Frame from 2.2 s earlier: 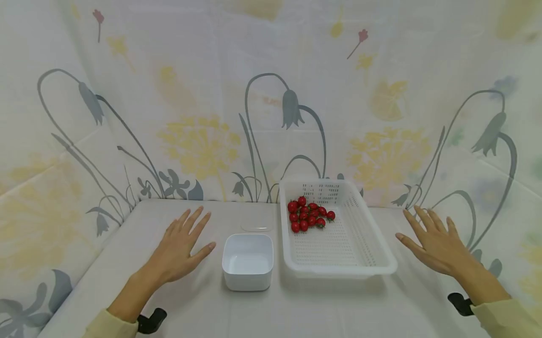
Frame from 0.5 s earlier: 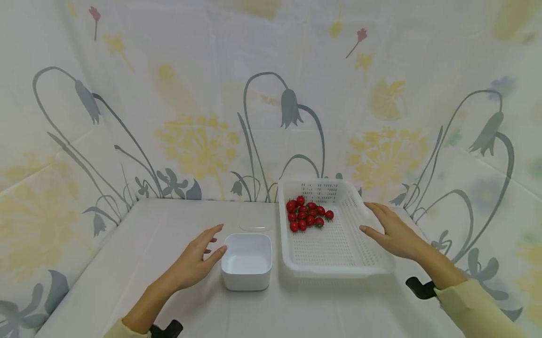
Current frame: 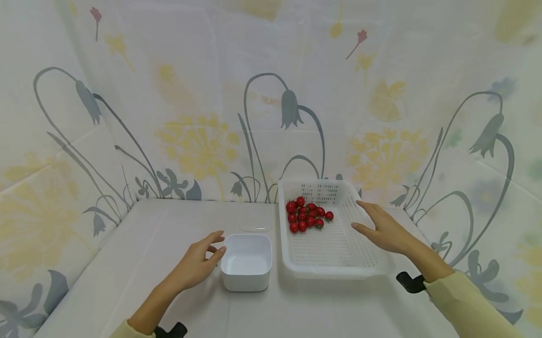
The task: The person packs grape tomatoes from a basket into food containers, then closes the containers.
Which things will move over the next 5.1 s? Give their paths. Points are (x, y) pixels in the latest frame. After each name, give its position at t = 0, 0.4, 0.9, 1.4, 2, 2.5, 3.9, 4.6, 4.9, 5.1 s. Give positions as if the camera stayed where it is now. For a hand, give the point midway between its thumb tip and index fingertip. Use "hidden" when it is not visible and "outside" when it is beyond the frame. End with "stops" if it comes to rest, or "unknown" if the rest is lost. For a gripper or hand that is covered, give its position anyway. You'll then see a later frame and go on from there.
right hand: (355, 212) (348, 208) (339, 204) (334, 205) (327, 217) (321, 221) (315, 222) stops

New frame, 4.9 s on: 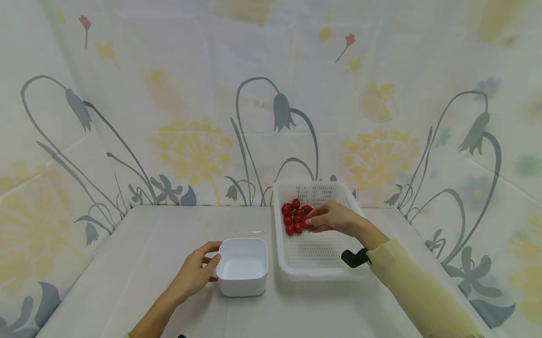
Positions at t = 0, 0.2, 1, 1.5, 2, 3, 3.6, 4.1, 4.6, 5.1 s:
red grape tomato: (308, 223) (307, 224) (286, 231) (270, 238) (256, 244) (232, 256) (232, 264) stops
right hand: (309, 221) (306, 222) (288, 229) (272, 237) (257, 242) (234, 256) (235, 266) (234, 265) (237, 259) (251, 255)

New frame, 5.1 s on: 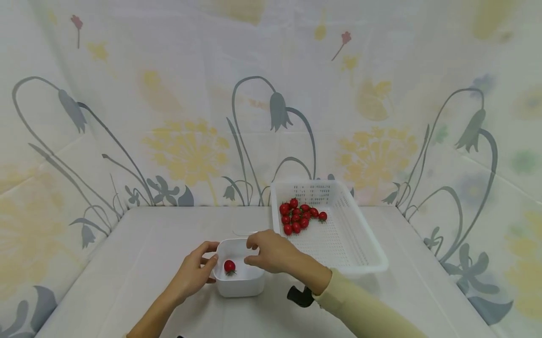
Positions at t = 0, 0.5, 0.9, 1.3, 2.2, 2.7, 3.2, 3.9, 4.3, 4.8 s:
right hand: (248, 256) (272, 245) (295, 227) (305, 218) (312, 217) (310, 219) (306, 222) (310, 222) (308, 218) (308, 214)

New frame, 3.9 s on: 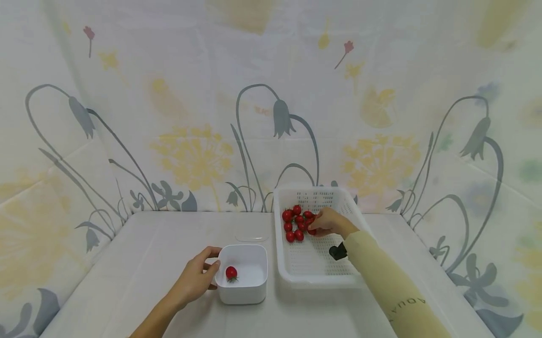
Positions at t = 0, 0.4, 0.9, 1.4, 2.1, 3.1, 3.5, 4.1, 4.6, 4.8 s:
red grape tomato: (313, 230) (311, 226) (310, 224) (311, 225) (305, 232) (284, 240) (272, 246) (257, 255) (244, 260) (238, 262)
right hand: (312, 229) (311, 224) (310, 220) (311, 223) (305, 230) (286, 239) (274, 246) (258, 254) (247, 260) (240, 263)

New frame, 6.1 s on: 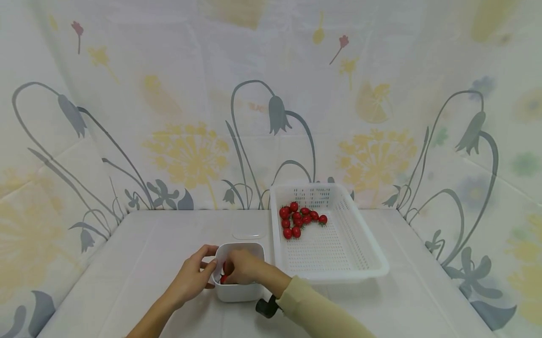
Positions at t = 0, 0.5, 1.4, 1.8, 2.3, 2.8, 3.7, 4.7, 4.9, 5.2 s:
right hand: (228, 279) (229, 279) (246, 259) (257, 255) (271, 247) (288, 235) (323, 211) (326, 215) (324, 217) (322, 220)

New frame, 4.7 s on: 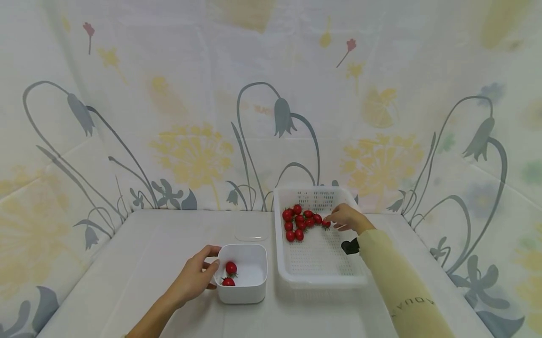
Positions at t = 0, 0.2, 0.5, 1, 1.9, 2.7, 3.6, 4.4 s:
red grape tomato: (326, 223) (326, 223) (326, 224) (324, 227) (321, 229) (321, 226) (316, 227) (306, 231)
right hand: (330, 218) (328, 220) (325, 223) (323, 226) (320, 226) (320, 222) (315, 222) (306, 225)

